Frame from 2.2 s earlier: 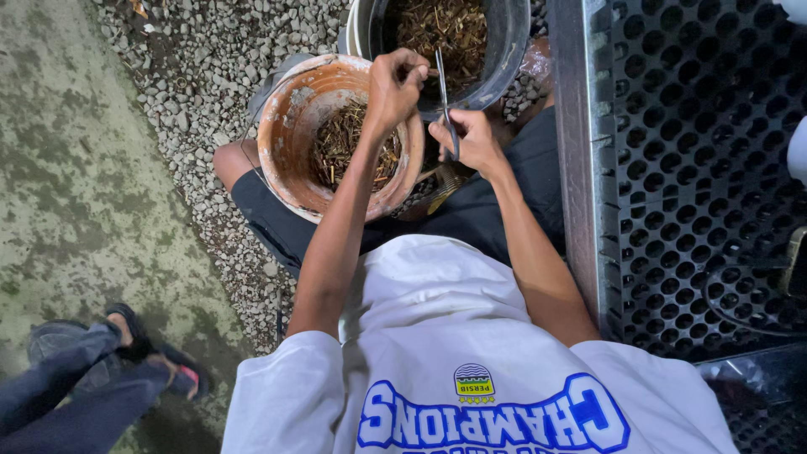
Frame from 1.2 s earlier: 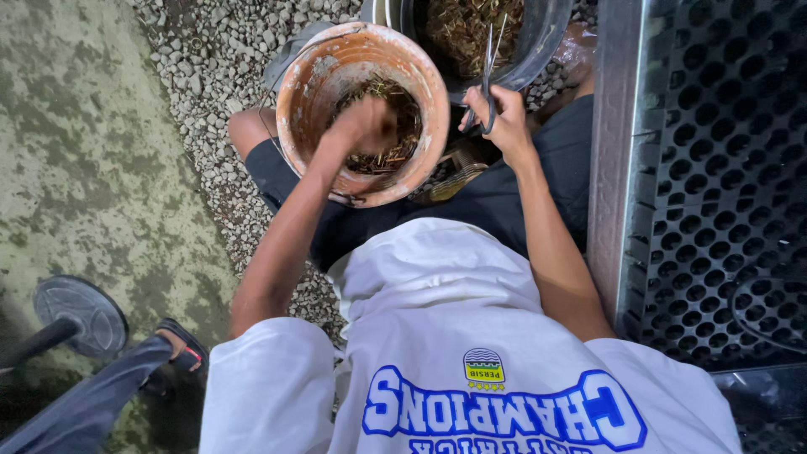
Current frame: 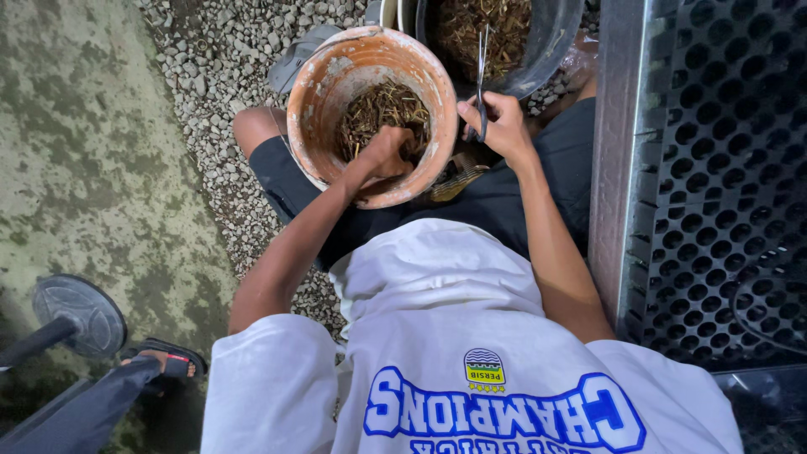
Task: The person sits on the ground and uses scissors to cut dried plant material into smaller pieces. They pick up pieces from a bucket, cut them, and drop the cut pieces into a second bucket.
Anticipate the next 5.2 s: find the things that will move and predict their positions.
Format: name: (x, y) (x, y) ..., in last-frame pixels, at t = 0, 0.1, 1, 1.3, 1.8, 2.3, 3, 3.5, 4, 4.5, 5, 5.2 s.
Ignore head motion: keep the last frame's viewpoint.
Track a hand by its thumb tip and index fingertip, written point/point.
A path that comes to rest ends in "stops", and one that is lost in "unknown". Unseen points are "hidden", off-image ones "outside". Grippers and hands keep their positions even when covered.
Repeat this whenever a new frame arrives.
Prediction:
black-handled scissors: (480, 91) (480, 92) (481, 93) (476, 93) (464, 101) (475, 94) (473, 93) (471, 97) (472, 93) (485, 90) (483, 89) (473, 98)
pinch of dried plant pieces: hidden hidden (378, 90) (380, 63) (452, 35) (458, 57) (453, 48) (453, 57) (452, 65) hidden hidden hidden
left hand: (406, 168)/(408, 145) (404, 158)/(405, 139) (386, 104)/(384, 85) (397, 73)/(380, 54) (450, 38)/(450, 18) (460, 55)/(461, 52) (460, 48)/(447, 36) (459, 58)/(460, 51) (457, 64)/(464, 56) (464, 26)/(460, 14) (392, 157)/(384, 136) (398, 156)/(390, 128)
right hand: (459, 107)/(462, 113) (460, 107)/(463, 114) (461, 109)/(463, 114) (458, 116)/(459, 112) (448, 129)/(453, 118) (455, 109)/(458, 117) (456, 107)/(452, 117) (453, 108)/(462, 122) (454, 109)/(460, 121) (465, 101)/(465, 113) (462, 105)/(465, 107) (455, 116)/(463, 106)

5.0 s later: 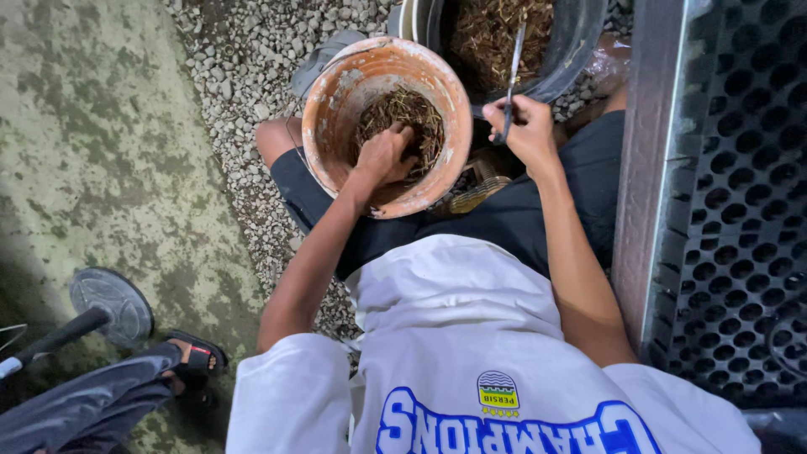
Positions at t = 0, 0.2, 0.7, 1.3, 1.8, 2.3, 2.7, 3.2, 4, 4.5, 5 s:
black-handled scissors: (509, 92) (499, 100) (490, 104) (494, 98) (494, 94) (490, 96) (494, 103) (502, 98) (498, 96) (528, 83) (528, 84)
pinch of dried plant pieces: hidden hidden hidden hidden (424, 79) (463, 57) (466, 59) (475, 59) (476, 58) hidden hidden
left hand: (414, 160)/(407, 139) (420, 158)/(413, 130) (438, 137)/(432, 135) (431, 136)/(427, 129) (425, 84)/(433, 80) (472, 49)/(465, 55) (462, 57)/(468, 58) (471, 59)/(474, 62) (484, 56)/(480, 58) (469, 24)/(454, 44) (417, 133)/(428, 124)
right hand: (487, 108)/(490, 111) (479, 119)/(488, 109) (485, 118)/(492, 103) (492, 109)/(495, 95) (497, 116)/(489, 101) (493, 118)/(489, 101) (489, 118)/(489, 111) (488, 113)/(488, 113) (493, 110)/(487, 116) (530, 85)/(514, 100) (520, 89)/(513, 102)

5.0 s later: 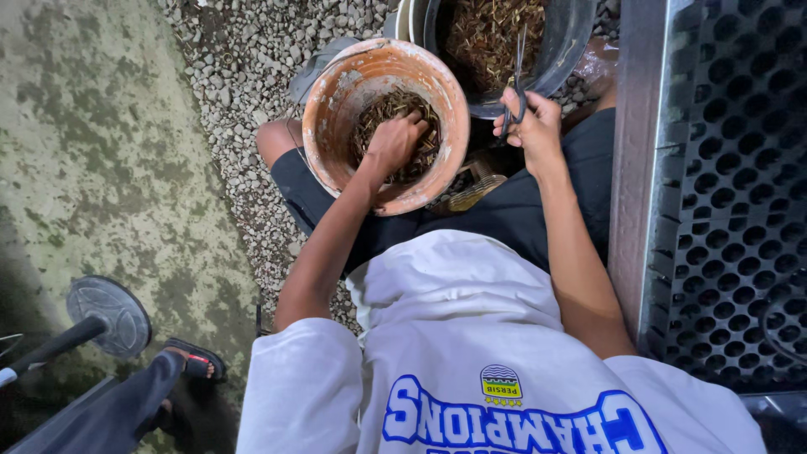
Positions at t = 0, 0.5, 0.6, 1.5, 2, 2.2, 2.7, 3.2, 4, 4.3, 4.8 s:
black-handled scissors: (517, 86) (518, 84) (516, 81) (490, 98) (491, 103) (488, 104) (488, 106) (493, 103) (491, 100) (501, 98) (492, 103)
dried plant pieces with orange stalk: hidden (418, 125) (414, 97) (478, 65) (470, 61) (473, 66) (479, 68) (472, 68) (476, 61) (485, 61) (476, 68)
left hand: (410, 136)/(421, 126) (399, 126)/(408, 120) (399, 108)/(406, 98) (464, 76)/(467, 72) (453, 69)/(462, 65) (457, 74)/(467, 68) (473, 70)/(467, 69) (478, 70)/(474, 68) (472, 66)/(477, 60) (468, 68)/(472, 59) (460, 77)/(472, 75)
right hand: (509, 91)/(503, 103) (508, 91)/(505, 103) (508, 94)/(503, 102) (480, 116)/(479, 115) (480, 118)/(480, 121) (482, 120)/(477, 127) (477, 123)/(477, 122) (484, 118)/(481, 120) (485, 117)/(481, 119) (492, 111)/(491, 119) (489, 115)/(479, 122)

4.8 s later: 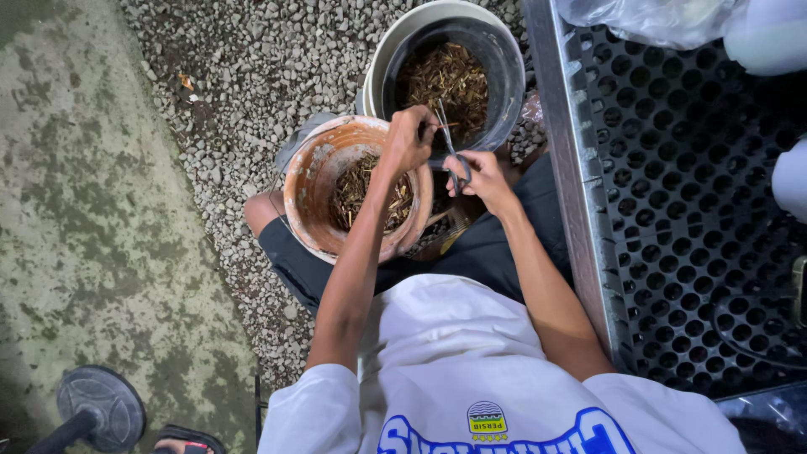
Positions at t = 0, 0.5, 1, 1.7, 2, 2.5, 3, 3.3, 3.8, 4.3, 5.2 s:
black-handled scissors: (451, 150) (456, 145) (461, 142) (458, 139) (458, 138) (451, 146) (445, 153) (446, 152) (453, 145) (449, 148) (458, 131)
pinch of dried plant pieces: hidden hidden hidden hidden hidden (403, 130) (432, 124) (428, 121) (428, 119) (429, 116) hidden
left hand: (422, 131)/(432, 128) (416, 126)/(428, 116) (397, 183)/(388, 176) (412, 174)/(407, 174) (412, 175)/(413, 176) (399, 136)/(404, 132) (427, 125)/(425, 128) (429, 122)/(425, 125) (426, 117)/(431, 117) (420, 114)/(417, 111) (362, 136)/(361, 120)
right hand: (450, 161)/(444, 167) (454, 156)/(448, 166) (459, 152)/(451, 160) (453, 151)/(453, 160) (451, 151)/(452, 161) (447, 169)/(442, 157) (442, 173)/(441, 169) (441, 170)/(442, 170) (453, 156)/(447, 164) (446, 160)/(443, 165) (457, 140)/(448, 148)

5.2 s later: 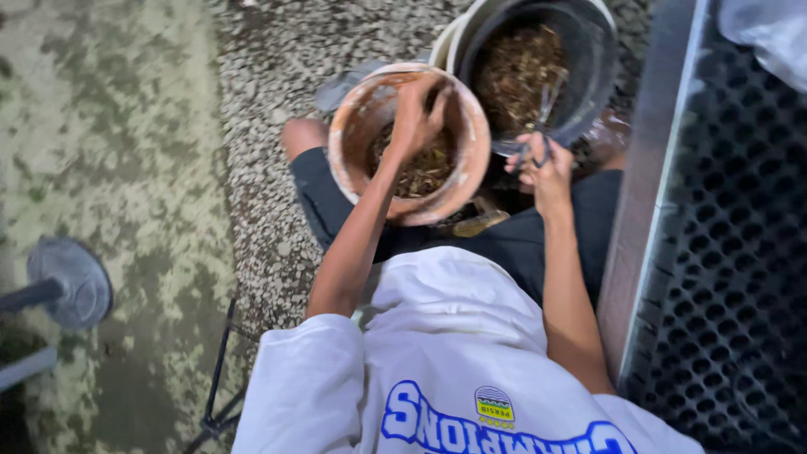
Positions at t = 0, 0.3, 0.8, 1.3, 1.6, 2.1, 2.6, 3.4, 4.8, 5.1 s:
black-handled scissors: (540, 126) (537, 136) (536, 149) (545, 145) (545, 144) (527, 144) (521, 144) (524, 147) (527, 139) (528, 139)
pinch of dried plant pieces: hidden hidden hidden hidden (438, 139) (514, 95) (513, 111) (516, 109) (525, 91) (524, 104)
left hand: (441, 99)/(448, 82) (308, 96)/(276, 74) (212, 143)/(94, 156) (444, 162)/(452, 142) (438, 156)/(447, 152) (511, 97)/(516, 90) (510, 113)/(512, 111) (521, 108)/(512, 112) (521, 92)/(519, 92) (520, 104)/(518, 102)
right hand: (538, 135)/(521, 141) (537, 140)/(521, 142) (547, 139)/(532, 143) (537, 144)/(530, 152) (534, 145)/(528, 157) (517, 163)/(514, 152) (512, 161)/(509, 156) (525, 158)/(512, 161) (523, 152)/(511, 150) (522, 153)/(513, 153)

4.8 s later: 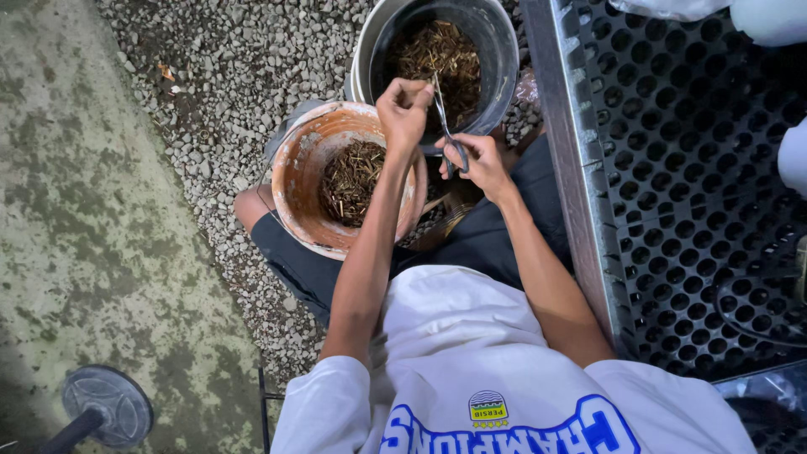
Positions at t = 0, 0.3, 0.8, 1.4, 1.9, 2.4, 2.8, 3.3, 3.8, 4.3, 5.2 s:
black-handled scissors: (446, 132) (448, 132) (460, 128) (455, 131) (452, 129) (439, 138) (440, 141) (448, 136) (466, 121) (462, 126) (435, 142)
pinch of dried plant pieces: hidden hidden hidden hidden (368, 136) (417, 101) (417, 99) (418, 109) hidden hidden hidden
left hand: (428, 88)/(426, 89) (432, 99)/(430, 98) (393, 106)/(396, 93) (396, 183)/(400, 177) (363, 153)/(365, 143) (414, 116)/(414, 113) (412, 115)/(414, 107) (415, 114)/(416, 107) (373, 127)/(368, 126) (393, 169)/(389, 157) (409, 108)/(412, 108)
right hand: (446, 147)/(438, 146) (447, 147)/(441, 148) (458, 137)/(448, 144) (448, 143)/(448, 152) (447, 146)/(443, 146) (439, 158)/(434, 157) (436, 157)/(435, 156) (437, 154)/(443, 154) (466, 126)/(453, 138) (456, 136)/(450, 144) (432, 168)/(431, 151)

